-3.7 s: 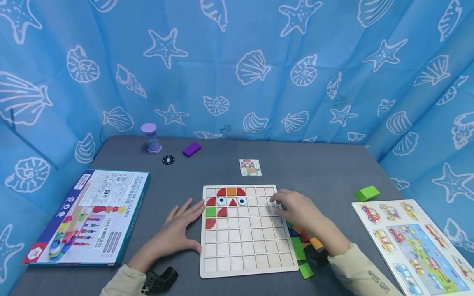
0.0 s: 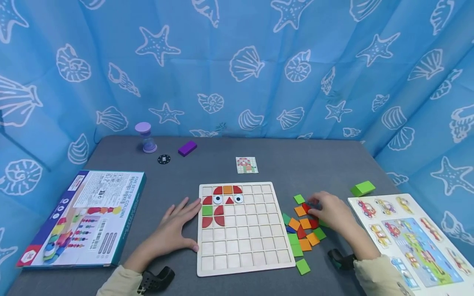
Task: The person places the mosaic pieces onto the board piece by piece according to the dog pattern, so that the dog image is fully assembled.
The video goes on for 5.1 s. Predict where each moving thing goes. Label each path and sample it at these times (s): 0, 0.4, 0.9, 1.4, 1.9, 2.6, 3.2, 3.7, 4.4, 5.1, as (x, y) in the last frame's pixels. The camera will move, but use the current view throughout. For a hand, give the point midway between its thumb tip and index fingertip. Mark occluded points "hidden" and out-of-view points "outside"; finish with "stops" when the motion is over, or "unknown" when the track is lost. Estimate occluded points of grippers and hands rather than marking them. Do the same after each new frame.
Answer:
red quarter-circle tile: (306, 206) (305, 205) (305, 204) (246, 206) (239, 207) stops
right hand: (311, 207) (307, 207) (309, 209) (254, 211) (244, 212) (269, 204) (314, 206) (306, 202) (316, 214) (314, 214)

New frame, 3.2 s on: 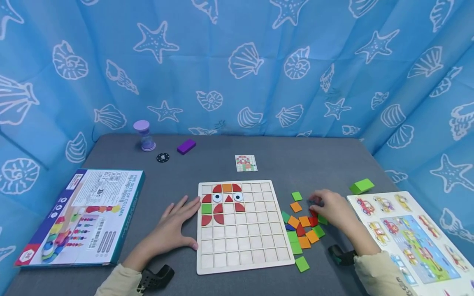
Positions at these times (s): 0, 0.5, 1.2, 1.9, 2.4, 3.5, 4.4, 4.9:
red quarter-circle tile: (313, 213) (313, 213) (314, 211) (314, 210) (251, 213) (241, 217) stops
orange square tile: (295, 207) (295, 207) (295, 207) (295, 207) (295, 207) hidden (281, 203) (232, 216)
right hand: (313, 204) (305, 200) (315, 212) (313, 212) (253, 216) (278, 202) (281, 207) (235, 218)

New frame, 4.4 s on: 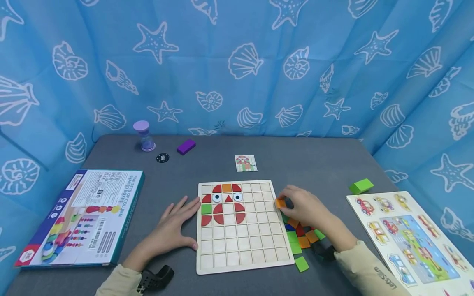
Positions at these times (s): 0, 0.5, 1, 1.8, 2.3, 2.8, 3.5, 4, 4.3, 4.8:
orange square tile: (281, 203) (232, 216) stops
light green square tile: (296, 196) (296, 196) (296, 196) (296, 196) (296, 196) (296, 194) (232, 228) stops
right hand: (281, 207) (235, 218) (236, 218) (309, 213) (299, 202) (297, 196) (236, 230) (233, 232) (256, 221) (306, 226)

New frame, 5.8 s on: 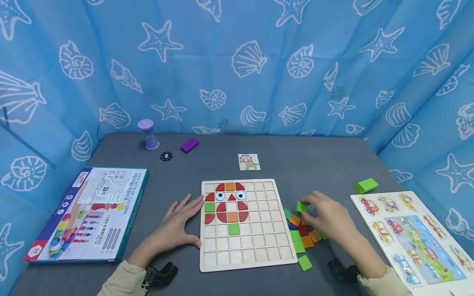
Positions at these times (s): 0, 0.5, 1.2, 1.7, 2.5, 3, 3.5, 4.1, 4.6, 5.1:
light green square tile: (302, 206) (236, 241) stops
light green square tile: (324, 233) (324, 233) (324, 234) (325, 234) (284, 237) (238, 256) stops
orange square tile: (295, 220) (295, 220) (295, 220) (295, 220) (295, 220) (295, 220) (295, 220) (295, 219) (299, 215) (251, 224)
right hand: (303, 212) (241, 242) (297, 231) (327, 236) (287, 241) (241, 259) (251, 247) (298, 220) (299, 217) (253, 226)

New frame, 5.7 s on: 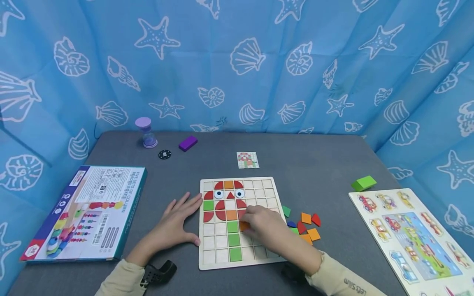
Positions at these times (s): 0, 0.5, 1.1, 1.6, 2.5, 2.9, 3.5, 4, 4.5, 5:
orange square tile: (306, 218) (305, 217) (301, 213) (255, 227) (246, 239) stops
orange square tile: (314, 234) (314, 234) (314, 234) (314, 234) (314, 234) (313, 233) (312, 231) (261, 224) (255, 225) (256, 225)
right hand: (246, 228) (300, 215) (302, 216) (257, 230) (252, 241) (306, 234) (312, 235) (264, 228) (258, 228) (303, 240)

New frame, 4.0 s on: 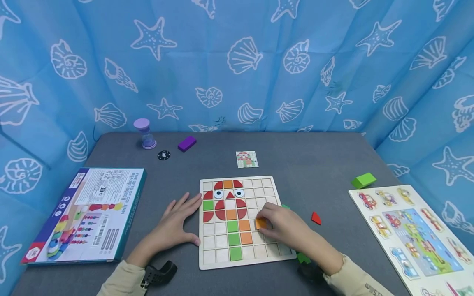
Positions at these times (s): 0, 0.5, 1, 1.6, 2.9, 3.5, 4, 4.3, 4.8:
orange square tile: (306, 237) (305, 236) (305, 236) (309, 237) (257, 236) stops
right hand: (263, 227) (258, 227) (303, 238) (309, 241) (260, 240) (290, 211) (291, 208) (291, 210) (293, 206)

